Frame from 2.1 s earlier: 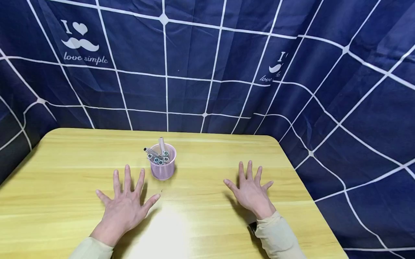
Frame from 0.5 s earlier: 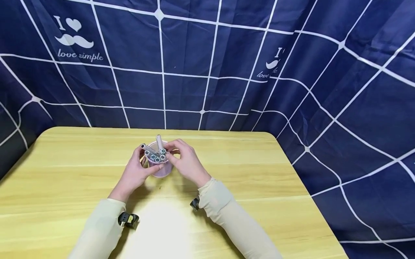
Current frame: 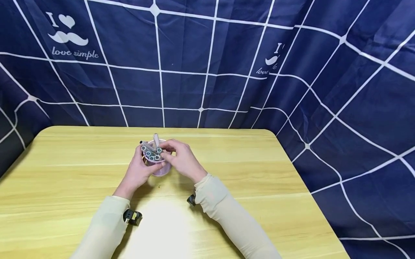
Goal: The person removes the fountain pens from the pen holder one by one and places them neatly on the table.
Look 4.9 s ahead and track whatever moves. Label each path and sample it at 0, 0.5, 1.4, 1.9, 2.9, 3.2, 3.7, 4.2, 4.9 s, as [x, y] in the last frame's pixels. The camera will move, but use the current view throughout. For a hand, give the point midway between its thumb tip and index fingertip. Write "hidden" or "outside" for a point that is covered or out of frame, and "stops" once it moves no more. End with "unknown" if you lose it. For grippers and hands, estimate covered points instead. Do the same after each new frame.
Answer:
mint green fountain pen: [160, 153] [159, 153] [166, 143] [176, 145] [181, 182] [183, 186] stops
right hand: [164, 151] [163, 152] [174, 134] [189, 127] [184, 162] [183, 167] [185, 167] [186, 167] [176, 152]

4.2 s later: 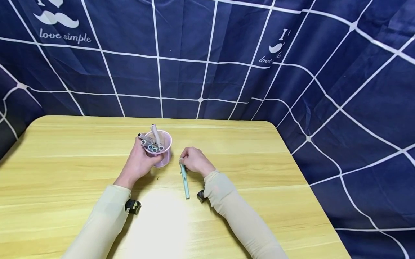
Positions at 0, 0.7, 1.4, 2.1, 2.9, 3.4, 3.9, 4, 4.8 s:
pale pink fountain pen: [161, 150] [161, 150] [161, 149] [165, 145] [180, 136] [192, 150] [194, 162] [196, 168] [196, 176]
right hand: [186, 160] [176, 145] [166, 149] [173, 138] [194, 122] [202, 129] [201, 141] [200, 146] [198, 158]

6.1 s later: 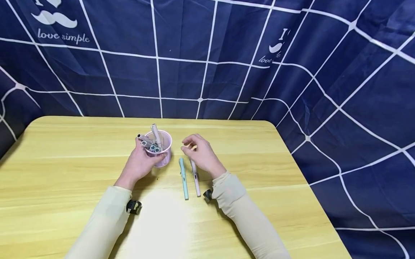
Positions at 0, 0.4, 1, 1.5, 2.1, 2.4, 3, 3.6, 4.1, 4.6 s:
mint green fountain pen: [157, 150] [157, 150] [158, 151] [161, 147] [164, 141] [167, 140] [184, 139] [197, 148] [204, 155] [208, 172]
right hand: [187, 146] [166, 151] [162, 151] [166, 146] [173, 137] [176, 133] [193, 126] [203, 130] [208, 136] [210, 154]

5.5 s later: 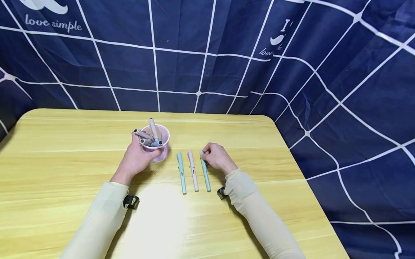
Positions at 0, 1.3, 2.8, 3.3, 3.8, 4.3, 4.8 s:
blue fountain pen: [157, 144] [157, 144] [160, 140] [175, 132] [192, 134] [207, 143] [216, 154]
right hand: [207, 155] [183, 141] [169, 136] [194, 124] [208, 120] [215, 123] [219, 133]

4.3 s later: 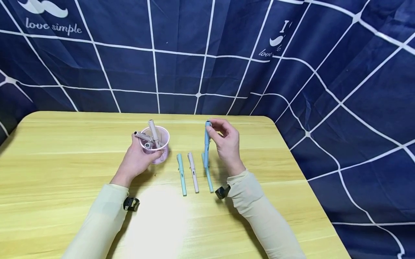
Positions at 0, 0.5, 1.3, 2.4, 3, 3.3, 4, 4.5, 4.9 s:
blue fountain pen: [207, 145] [216, 155] [220, 172] [221, 171] [221, 172] [222, 167] stops
right hand: [214, 125] [219, 134] [222, 152] [221, 154] [224, 153] [225, 149] [188, 139] [156, 145] [150, 145]

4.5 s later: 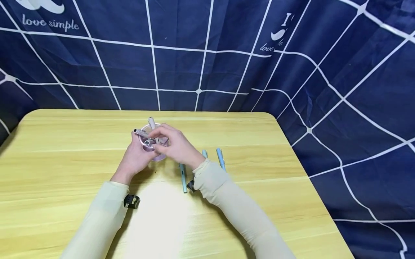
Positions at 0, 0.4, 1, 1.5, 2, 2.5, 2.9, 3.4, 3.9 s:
beige fountain pen: [150, 142] [148, 143] [148, 139] [154, 134] [164, 131] [177, 129] [189, 132] [198, 139] [211, 146]
right hand: [156, 142] [150, 143] [149, 139] [157, 131] [173, 121] [189, 115] [202, 117] [208, 119] [218, 125]

